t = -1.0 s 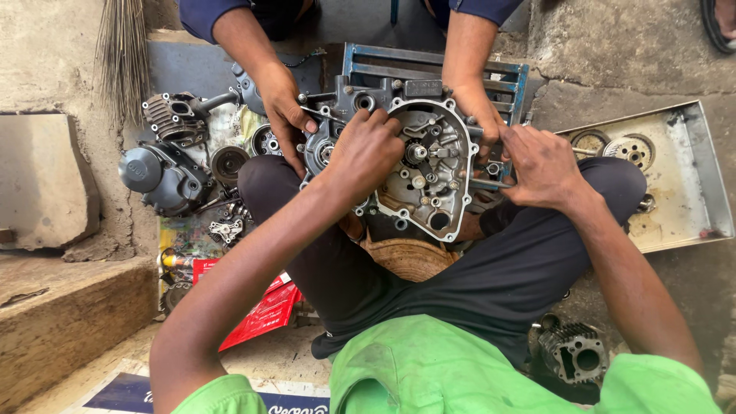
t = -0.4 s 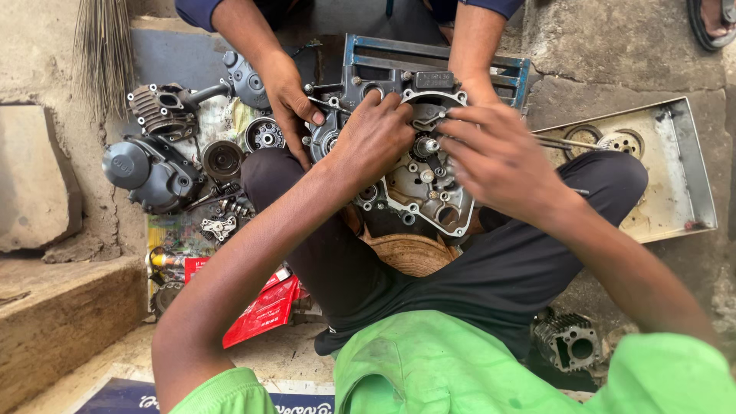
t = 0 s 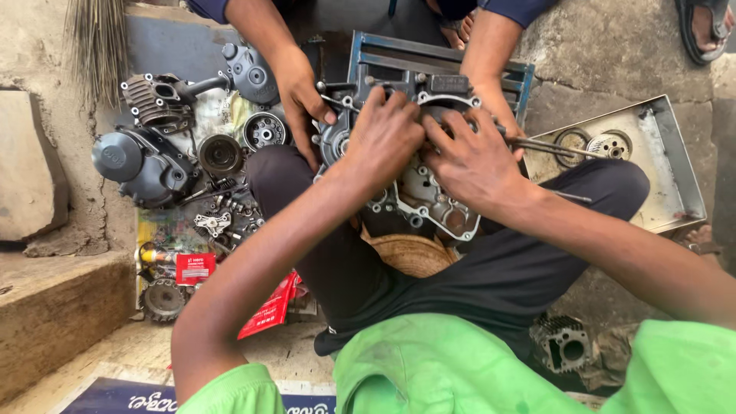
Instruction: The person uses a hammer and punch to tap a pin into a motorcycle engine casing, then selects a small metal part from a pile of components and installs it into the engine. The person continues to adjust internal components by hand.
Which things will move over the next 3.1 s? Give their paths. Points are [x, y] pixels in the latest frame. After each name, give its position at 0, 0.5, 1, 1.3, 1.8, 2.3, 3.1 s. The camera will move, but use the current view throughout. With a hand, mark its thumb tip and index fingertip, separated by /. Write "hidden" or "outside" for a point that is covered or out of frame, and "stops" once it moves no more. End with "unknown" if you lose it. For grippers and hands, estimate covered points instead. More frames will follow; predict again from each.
small metal pin: hidden hidden hidden hidden hidden [391, 161] [404, 140]
left hand: [409, 137]/[407, 135] [381, 126]/[378, 114] [371, 126]/[373, 112] [372, 126]/[374, 113] [346, 129]/[359, 120] [346, 119]/[421, 114] [338, 147]/[346, 144]
right hand: [441, 166]/[432, 151] [448, 170]/[417, 144] [418, 155]/[414, 135] [412, 150]/[411, 139] [419, 133]/[419, 121] [400, 172]/[397, 151] [416, 143]/[408, 134]

